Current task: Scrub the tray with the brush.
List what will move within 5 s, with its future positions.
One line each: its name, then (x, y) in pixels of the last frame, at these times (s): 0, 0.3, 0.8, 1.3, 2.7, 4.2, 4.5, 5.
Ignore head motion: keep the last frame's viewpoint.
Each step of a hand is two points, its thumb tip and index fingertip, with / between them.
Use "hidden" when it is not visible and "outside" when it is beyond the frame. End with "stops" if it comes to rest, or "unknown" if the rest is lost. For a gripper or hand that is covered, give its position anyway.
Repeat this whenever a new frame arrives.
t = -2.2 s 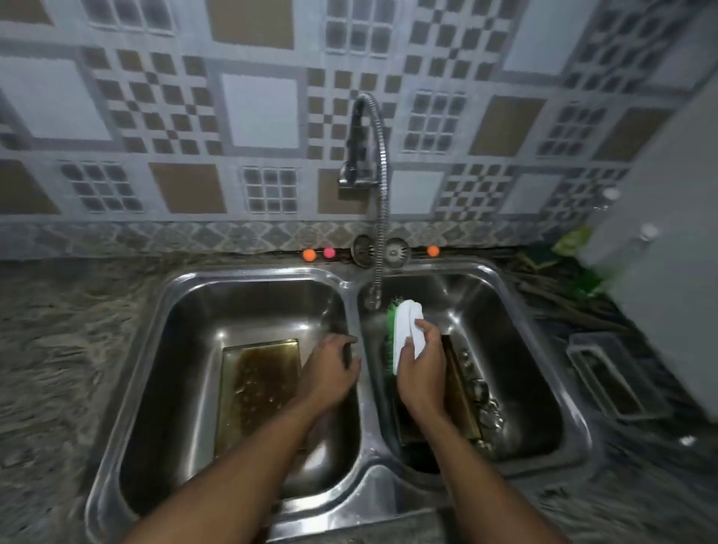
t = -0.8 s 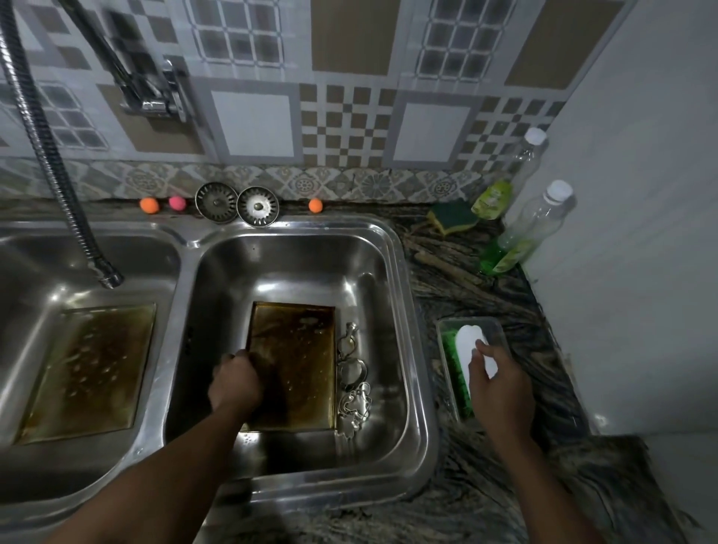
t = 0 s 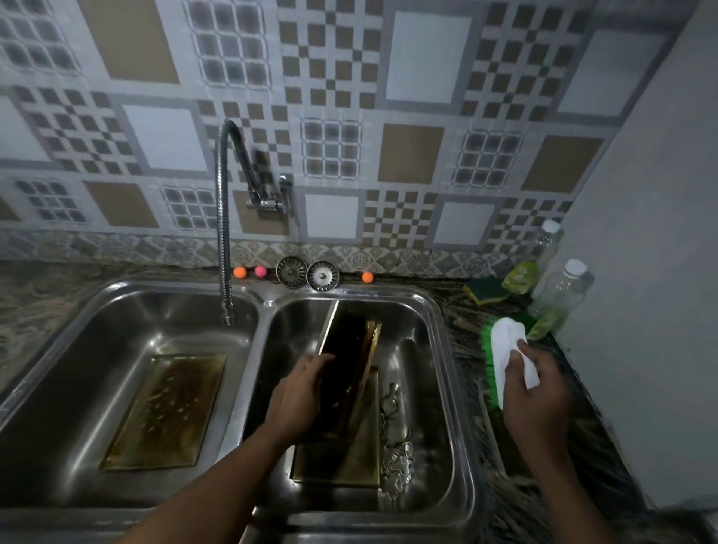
white scrub brush with green bristles: (506, 359) (410, 298) (383, 267) (374, 283) (316, 340) (400, 253) (318, 286) (379, 347)
greasy rectangular metal tray: (342, 370) (340, 321) (331, 299) (318, 299) (318, 284) (352, 295) (340, 283) (325, 278)
left hand: (318, 384)/(332, 355) (317, 355)/(323, 323) (309, 317)/(302, 272) (304, 310)/(286, 265) (273, 279)/(282, 250) (338, 304)/(312, 251) (292, 275)/(288, 245) (296, 287)/(280, 238)
right hand: (514, 358)/(517, 348) (421, 294)/(425, 274) (396, 263)/(403, 249) (381, 274)/(384, 256) (317, 340)/(309, 316) (408, 238)/(411, 225) (327, 269)/(324, 256) (382, 333)/(376, 317)

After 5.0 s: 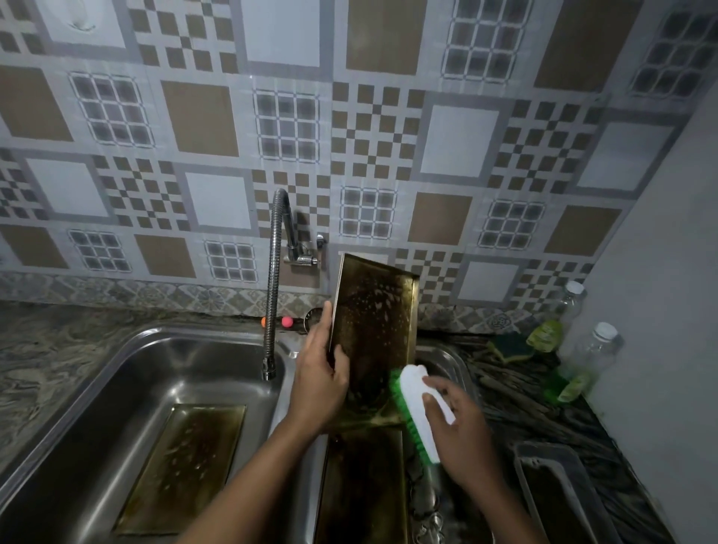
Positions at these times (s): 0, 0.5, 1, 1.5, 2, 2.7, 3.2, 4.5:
white scrub brush with green bristles: (421, 411) (449, 343) (448, 365) (437, 368) (390, 363) (375, 382) (360, 372) (391, 350)
greasy rectangular metal tray: (374, 340) (386, 367) (369, 367) (387, 372) (366, 373) (367, 394) (371, 385) (391, 407)
left hand: (339, 346)/(327, 298) (346, 368)/(343, 319) (327, 369)/(313, 323) (390, 360)/(382, 318) (360, 357)/(346, 314) (330, 346)/(329, 320) (332, 343)/(332, 318) (345, 342)/(347, 320)
right hand: (423, 395)/(417, 378) (442, 359)/(430, 339) (432, 369)/(431, 361) (418, 383)/(416, 375) (376, 391)/(379, 380) (388, 367)/(385, 343) (373, 353)/(372, 331) (402, 333)/(403, 316)

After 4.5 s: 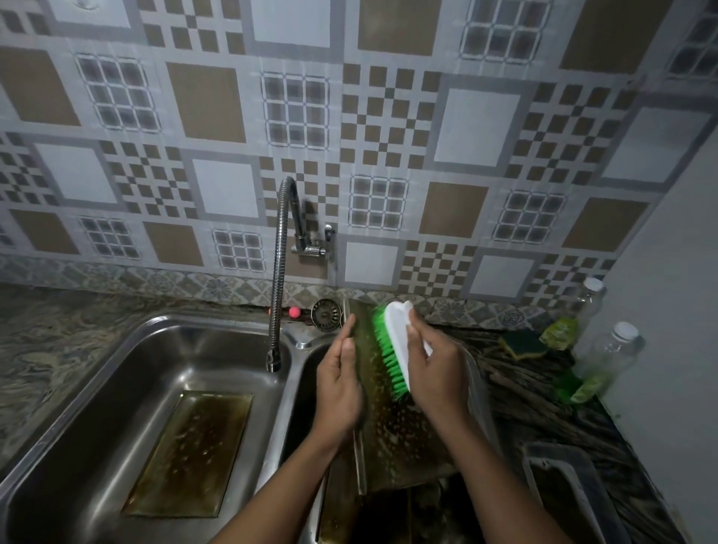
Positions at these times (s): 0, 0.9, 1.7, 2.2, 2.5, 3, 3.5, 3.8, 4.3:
white scrub brush with green bristles: (398, 345) (470, 439) (411, 430) (242, 448) (200, 438) (233, 450) (235, 443) (227, 431) (327, 416)
greasy rectangular metal tray: (397, 404) (389, 385) (368, 430) (215, 435) (165, 437) (187, 451) stops
left hand: (351, 336)/(354, 313) (352, 343)/(345, 311) (353, 406)/(362, 372) (166, 446)/(183, 420) (112, 446)/(128, 420) (131, 462)/(154, 440) (139, 468)/(161, 444) (156, 457)/(168, 433) (269, 423)/(275, 405)
right hand: (410, 329)/(412, 311) (470, 432)/(475, 403) (394, 469)/(395, 427) (220, 453)/(232, 437) (173, 450)/(186, 435) (208, 468)/(211, 460) (207, 460)/(221, 447) (210, 444)/(217, 434) (329, 421)/(344, 402)

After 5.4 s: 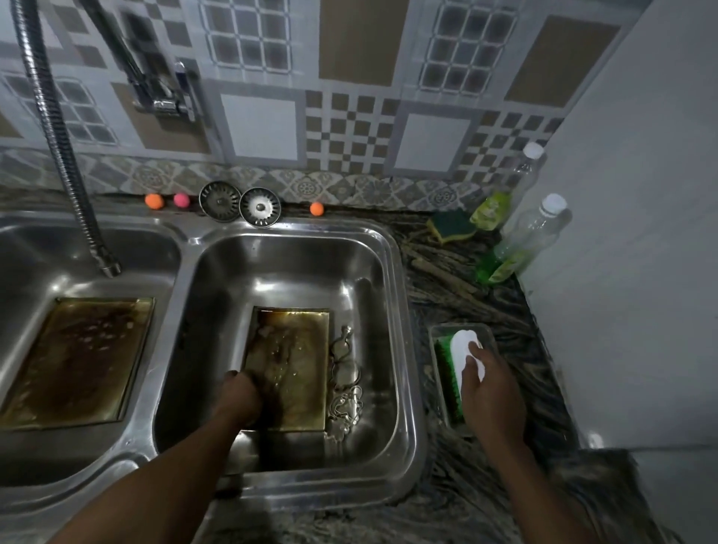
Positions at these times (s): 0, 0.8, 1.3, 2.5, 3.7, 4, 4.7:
white scrub brush with green bristles: (462, 363) (456, 363) (474, 345) (273, 213) (312, 308) (311, 321) (221, 211)
greasy rectangular metal tray: (287, 369) (288, 358) (249, 306) (259, 286) (215, 225) (219, 229) (278, 267)
left hand: (252, 384)/(255, 381) (259, 367)/(262, 338) (242, 370)/(234, 303) (212, 282)/(203, 229) (169, 237)/(139, 181) (166, 246)/(140, 191) (213, 255)/(197, 204)
right hand: (469, 359)/(468, 344) (463, 359)/(463, 344) (479, 344)/(483, 328) (284, 195)/(284, 175) (321, 290)/(317, 272) (316, 302)/(311, 286) (228, 187)/(228, 168)

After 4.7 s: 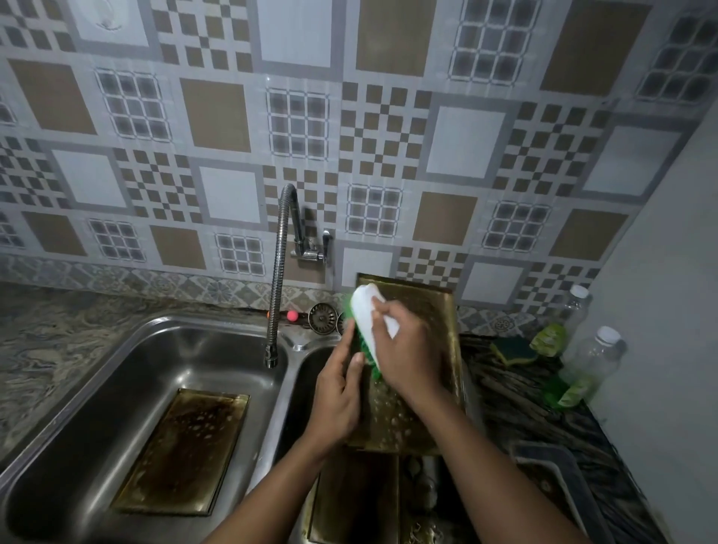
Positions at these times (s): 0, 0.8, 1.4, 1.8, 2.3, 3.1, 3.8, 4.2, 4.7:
white scrub brush with green bristles: (369, 324) (458, 366) (444, 362) (393, 362) (396, 331) (408, 361) (404, 407) (433, 384) (412, 397)
greasy rectangular metal tray: (402, 366) (369, 356) (388, 356) (366, 355) (402, 391) (386, 382) (372, 360) (376, 393) (361, 407)
left hand: (358, 353)/(352, 318) (320, 348)/(318, 316) (384, 351)/(363, 308) (361, 350)/(348, 314) (361, 353)/(357, 319) (351, 346)/(349, 310) (339, 335)/(331, 305) (362, 364)/(371, 341) (349, 404)/(346, 371)
right hand: (379, 309)/(376, 297) (464, 361)/(454, 346) (421, 382)/(422, 376) (373, 408)/(375, 393) (408, 309)/(412, 293) (417, 343)/(418, 325) (413, 393)/(411, 367) (414, 407)/(406, 384) (383, 424)/(389, 390)

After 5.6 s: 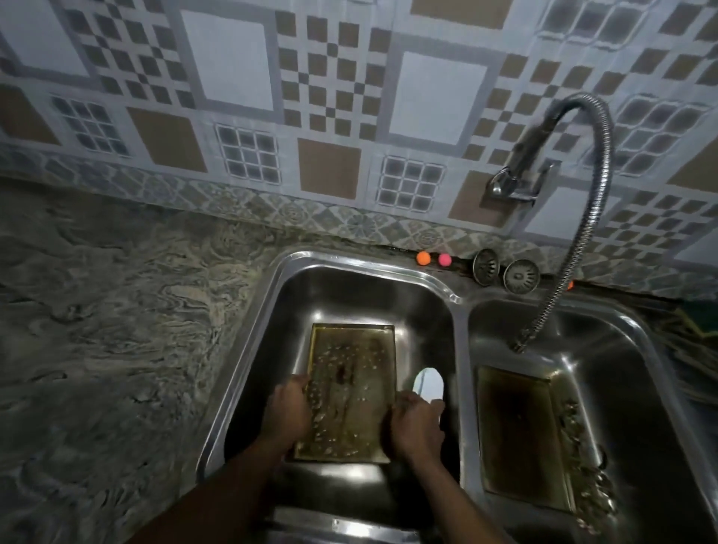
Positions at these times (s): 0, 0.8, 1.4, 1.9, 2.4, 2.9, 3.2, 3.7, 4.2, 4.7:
white scrub brush with green bristles: (427, 389) (446, 374) outside outside outside outside outside outside (712, 364) (704, 370)
greasy rectangular metal tray: (523, 437) (523, 437) (523, 437) (523, 437) (526, 438) (549, 429) (580, 412) (685, 372) (661, 357) (686, 357)
left hand: (311, 395)/(318, 389) (366, 382)/(366, 363) (545, 444)/(523, 433) (514, 449)/(501, 448) (499, 446)/(485, 435) (525, 427)/(512, 411) (559, 432)/(564, 419) (635, 401)/(673, 349) (647, 373)/(641, 313) (704, 381)/(646, 304)
right hand: (403, 400)/(394, 394) (438, 385)/(440, 366) outside outside outside outside outside outside outside outside

